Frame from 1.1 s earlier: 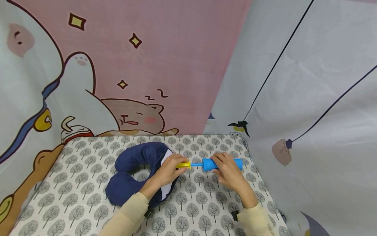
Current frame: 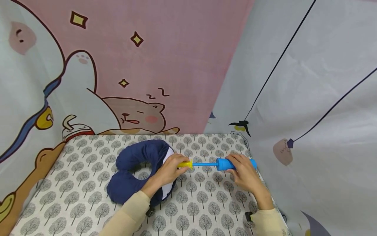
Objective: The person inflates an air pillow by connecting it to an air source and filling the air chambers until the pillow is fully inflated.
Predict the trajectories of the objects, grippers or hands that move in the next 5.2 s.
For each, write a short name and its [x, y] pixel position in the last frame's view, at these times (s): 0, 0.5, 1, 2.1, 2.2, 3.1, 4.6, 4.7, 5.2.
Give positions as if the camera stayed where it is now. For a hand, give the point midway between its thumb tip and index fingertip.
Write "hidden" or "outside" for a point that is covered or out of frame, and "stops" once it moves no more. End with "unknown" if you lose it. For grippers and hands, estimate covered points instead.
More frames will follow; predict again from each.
blue and yellow hand pump: [223, 165] [224, 164] [211, 165] [226, 165] [229, 164] [212, 165] [227, 163] [226, 163] [215, 164]
right hand: [230, 165] [231, 164] [213, 166] [235, 164] [237, 164] [213, 165] [236, 163] [233, 163] [219, 164]

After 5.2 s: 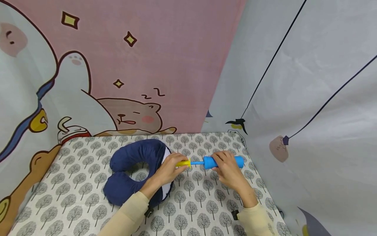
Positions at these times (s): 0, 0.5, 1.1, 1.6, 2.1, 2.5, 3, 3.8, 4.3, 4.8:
blue and yellow hand pump: [212, 163] [205, 163] [214, 163] [226, 163] [221, 163] [213, 162] [205, 162] [215, 162] [225, 162] [222, 162]
right hand: [216, 162] [205, 164] [218, 164] [234, 162] [227, 162] [217, 162] [206, 163] [220, 163] [233, 161] [228, 162]

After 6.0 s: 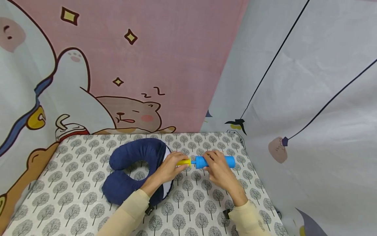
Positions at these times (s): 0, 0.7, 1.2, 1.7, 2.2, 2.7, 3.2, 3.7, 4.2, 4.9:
blue and yellow hand pump: [206, 162] [202, 162] [202, 163] [202, 165] [202, 167] [201, 168] stops
left hand: [193, 163] [192, 163] [193, 165] [194, 166] [194, 167] [192, 162] [179, 159] [172, 163] [169, 164] [170, 166]
right hand: [207, 163] [202, 162] [197, 164] [194, 165] [194, 166] stops

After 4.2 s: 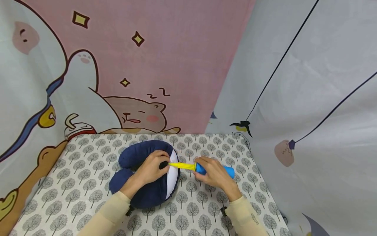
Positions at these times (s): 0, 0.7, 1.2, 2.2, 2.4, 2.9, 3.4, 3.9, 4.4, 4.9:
blue and yellow hand pump: [204, 168] [205, 171] [206, 170] [204, 167] [204, 168] [203, 172] [206, 166] [222, 155] [226, 155] [226, 158]
right hand: [198, 168] [199, 170] [199, 169] [197, 168] [198, 171] [197, 174] [202, 169] [220, 155] [223, 154] [223, 155]

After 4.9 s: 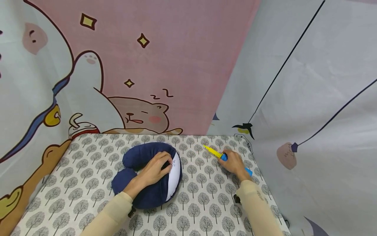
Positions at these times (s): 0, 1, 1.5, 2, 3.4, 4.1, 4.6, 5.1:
right hand: [225, 157] [224, 152] [209, 153] [187, 158] [179, 162] [178, 163] stops

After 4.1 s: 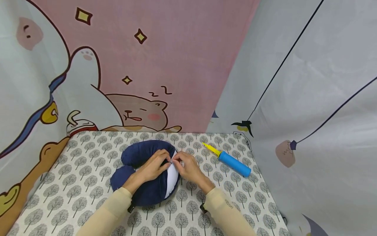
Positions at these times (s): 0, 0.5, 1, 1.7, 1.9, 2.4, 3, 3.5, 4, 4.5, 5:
left hand: [174, 163] [174, 163] [175, 164] [174, 162] [170, 164] [158, 180] [159, 185] stops
right hand: [176, 161] [176, 163] [177, 163] [180, 165] [180, 167] [174, 170] [171, 173] [172, 171] [180, 171] [185, 168] [181, 166]

